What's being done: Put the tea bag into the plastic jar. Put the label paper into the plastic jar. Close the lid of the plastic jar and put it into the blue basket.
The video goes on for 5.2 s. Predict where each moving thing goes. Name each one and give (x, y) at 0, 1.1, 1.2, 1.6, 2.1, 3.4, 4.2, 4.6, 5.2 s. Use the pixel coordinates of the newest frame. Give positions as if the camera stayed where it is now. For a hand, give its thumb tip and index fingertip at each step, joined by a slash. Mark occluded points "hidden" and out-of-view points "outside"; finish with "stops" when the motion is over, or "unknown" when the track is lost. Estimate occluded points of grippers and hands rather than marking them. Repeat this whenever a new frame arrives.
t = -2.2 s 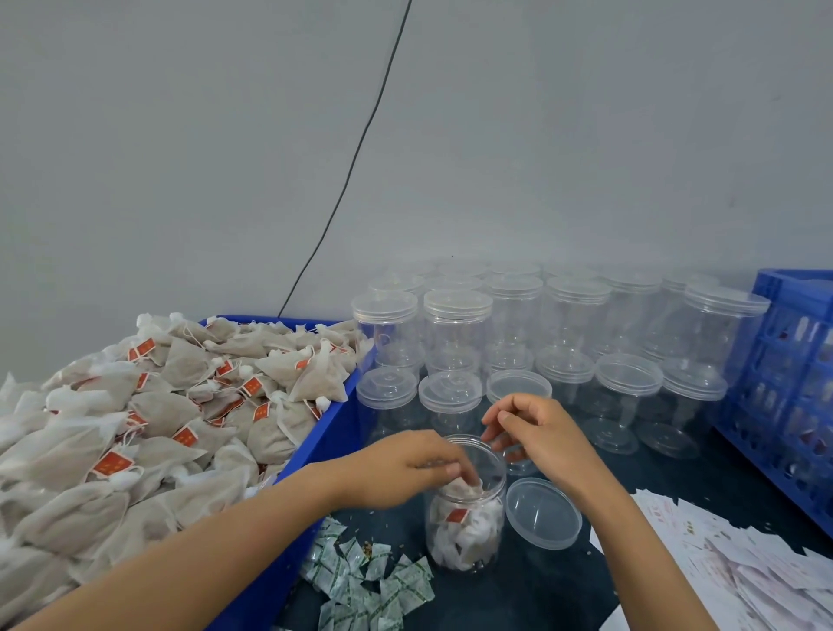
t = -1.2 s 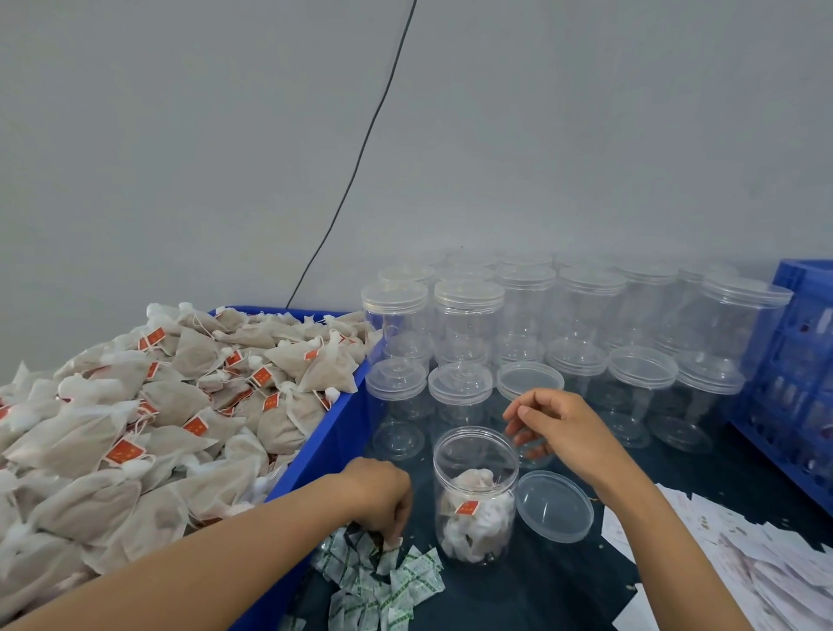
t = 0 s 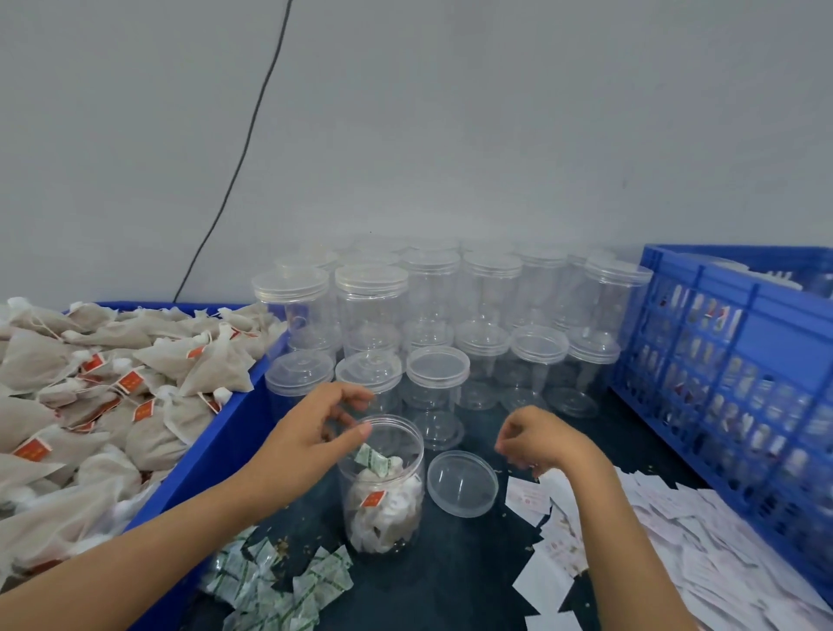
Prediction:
clear plastic jar with tea bags: (381, 488) (382, 493) (381, 496) (381, 491) (383, 487) (357, 406) (375, 384) (358, 402) (365, 413)
clear plastic lid: (462, 483) (462, 483) (462, 483) (462, 483) (462, 483) (395, 386) (432, 350) (402, 362) (408, 368)
white label paper: hidden (399, 416) (374, 433) (372, 447) (371, 463) (350, 410) hidden hidden hidden
left hand: (368, 422)/(376, 396) (404, 494)/(382, 397) (401, 498)/(382, 393) (396, 505)/(376, 384) (389, 510)/(378, 424) (387, 456)/(366, 358) (321, 364)/(361, 376) (318, 363)/(370, 399) (340, 381)/(381, 436)
right hand: (498, 442)/(498, 448) (409, 398)/(403, 391) (387, 417)/(383, 412) (382, 444)/(361, 455) (456, 374)/(439, 359) (373, 428)/(397, 326) (382, 364)/(417, 304) (369, 368)/(403, 303) (387, 353)/(379, 312)

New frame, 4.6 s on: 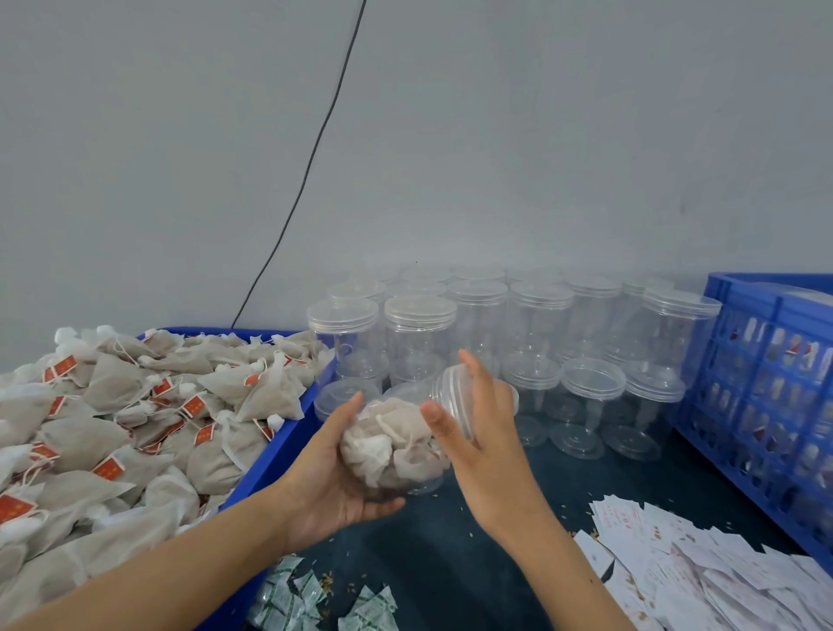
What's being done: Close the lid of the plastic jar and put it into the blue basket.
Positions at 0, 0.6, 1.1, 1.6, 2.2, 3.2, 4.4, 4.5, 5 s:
clear plastic jar with tea bags: (407, 437) (414, 449) (404, 436) (409, 445) (408, 436) (654, 329) outside outside outside
clear plastic lid: (458, 402) (464, 408) (455, 398) (473, 428) (464, 402) (703, 252) outside outside outside
left hand: (369, 396)/(418, 433) (389, 414)/(430, 473) (374, 404)/(416, 444) (375, 406)/(415, 439) (370, 403)/(410, 435) (573, 321)/(651, 368) outside outside outside
right hand: (425, 407)/(454, 338) (441, 391)/(431, 347) (432, 414)/(438, 357) (449, 393)/(456, 362) (451, 404)/(444, 359) (636, 329)/(642, 301) outside outside outside

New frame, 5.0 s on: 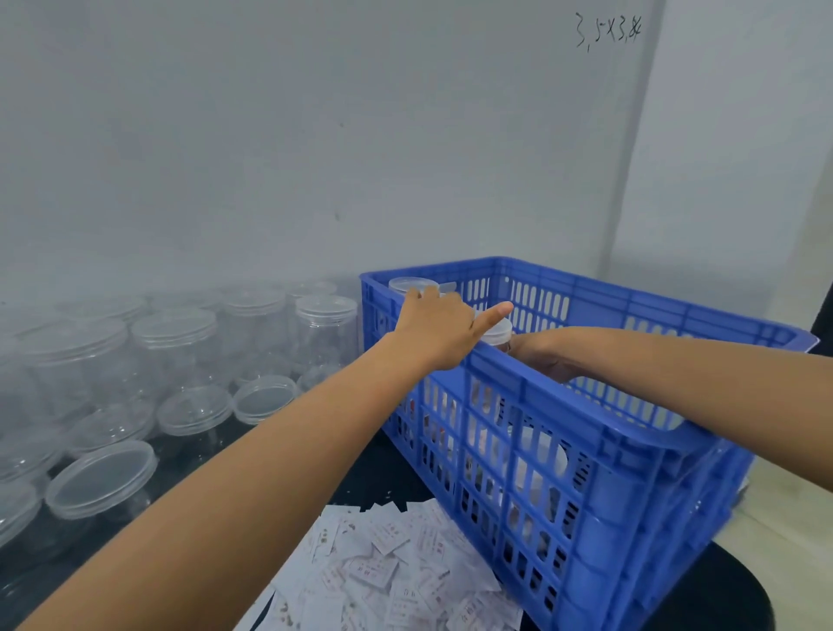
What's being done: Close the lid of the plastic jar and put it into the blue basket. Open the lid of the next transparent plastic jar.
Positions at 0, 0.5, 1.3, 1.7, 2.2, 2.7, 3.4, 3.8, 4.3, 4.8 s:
clear plastic jar: (115, 520) (115, 520) (115, 520) (115, 520) (118, 519) (154, 507) outside outside outside outside
clear plastic lid: (102, 477) (102, 477) (102, 477) (102, 477) (96, 474) (133, 459) outside outside outside outside
left hand: (462, 314)/(501, 269) (459, 300)/(480, 284) (342, 275)/(371, 307) (47, 406)/(89, 397) (67, 552)/(92, 473) (66, 557)/(90, 449) outside outside outside outside
right hand: (481, 373)/(476, 381) (525, 420)/(543, 444) (426, 300)/(407, 305) (209, 420)/(196, 414) (115, 499)/(141, 438) (101, 508)/(162, 416) outside outside outside outside

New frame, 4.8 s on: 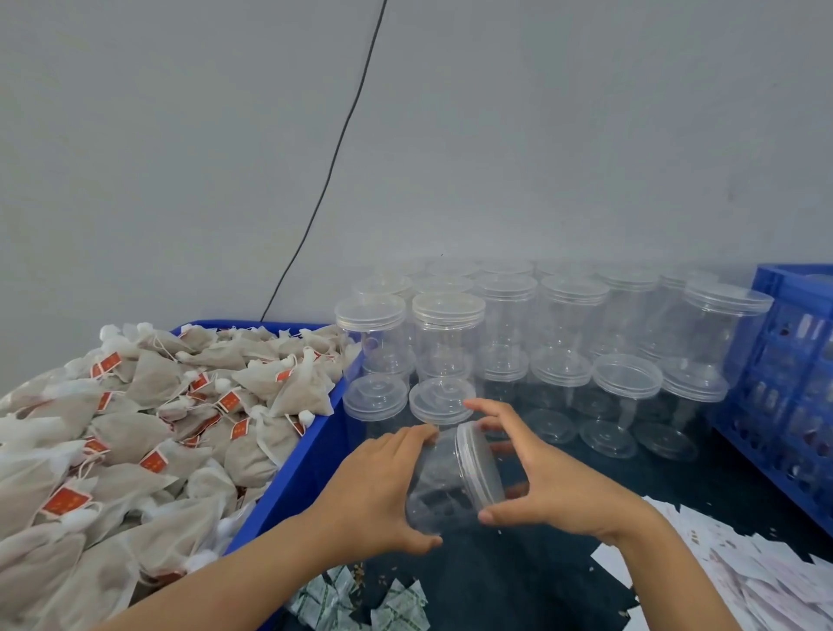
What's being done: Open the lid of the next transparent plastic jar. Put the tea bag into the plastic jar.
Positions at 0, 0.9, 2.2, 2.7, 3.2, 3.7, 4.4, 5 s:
clear plastic jar: (442, 481) (450, 495) (418, 482) (449, 521) (453, 512) (445, 509) stops
clear plastic lid: (480, 467) (488, 482) (525, 440) (539, 509) (541, 530) (518, 524) stops
left hand: (450, 536)/(442, 421) (456, 561)/(453, 446) (438, 520)/(419, 437) (448, 567)/(453, 471) (443, 556)/(426, 454) (364, 416)/(359, 402) (239, 438)/(229, 416) (227, 385)/(210, 372)
right hand: (464, 511)/(462, 404) (478, 532)/(452, 431) (492, 472)/(498, 403) (523, 538)/(544, 481) (522, 559)/(537, 514) (480, 439)/(473, 443) (370, 427)/(358, 439) (353, 447)/(341, 438)

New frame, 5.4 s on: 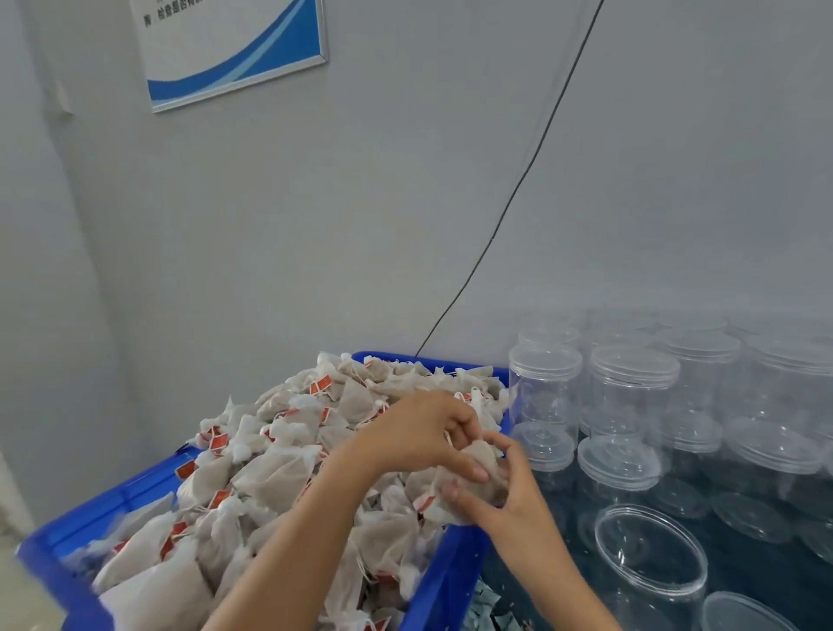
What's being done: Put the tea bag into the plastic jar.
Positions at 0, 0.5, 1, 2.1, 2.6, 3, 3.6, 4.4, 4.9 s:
bunch of tea bags with red tags: (466, 481) (465, 483) (479, 464) (491, 461) (491, 462) (492, 463) (502, 453) (531, 465) (671, 456)
left hand: (487, 478)/(482, 453) (357, 395)/(333, 367) (308, 386)/(306, 374) (306, 483)/(312, 444) (371, 412)/(367, 399) (365, 441)/(369, 429) (461, 433)/(438, 428) (357, 460)/(350, 413) (420, 452)/(401, 455)
right hand: (434, 490)/(468, 433) (455, 488)/(451, 468) (472, 478)/(470, 455) (493, 459)/(480, 442) (498, 457)/(474, 441) (498, 457)/(472, 440) (513, 449)/(480, 432) (549, 438)/(528, 428) (690, 424)/(688, 413)

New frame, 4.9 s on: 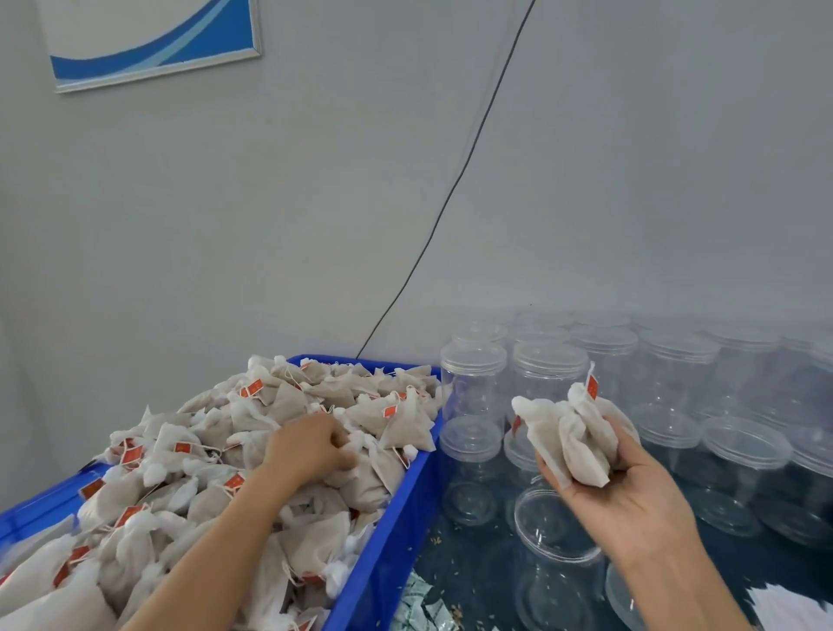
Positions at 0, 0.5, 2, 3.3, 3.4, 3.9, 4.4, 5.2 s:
bunch of tea bags with red tags: (573, 437) (673, 464) (651, 472) (611, 464) (613, 460) (652, 462) (647, 462) (613, 462)
white tea bag: (349, 466) (559, 479) (582, 616) stops
white tea bag: hidden hidden hidden (589, 470) (583, 468) (572, 518) (566, 536) (562, 546)
left hand: (355, 451)/(335, 455) (552, 470)/(545, 470) (598, 478)/(591, 449) (594, 485)/(587, 450) (587, 483)/(579, 449) (576, 517)/(563, 481) (566, 515)/(586, 490) (571, 489)/(583, 489)
right hand: (588, 407)/(586, 398) (698, 431)/(663, 415) (656, 444)/(635, 436) (623, 450)/(561, 450) (619, 449)/(555, 454) (650, 450)/(630, 447) (637, 458)/(618, 447) (636, 451)/(602, 441)

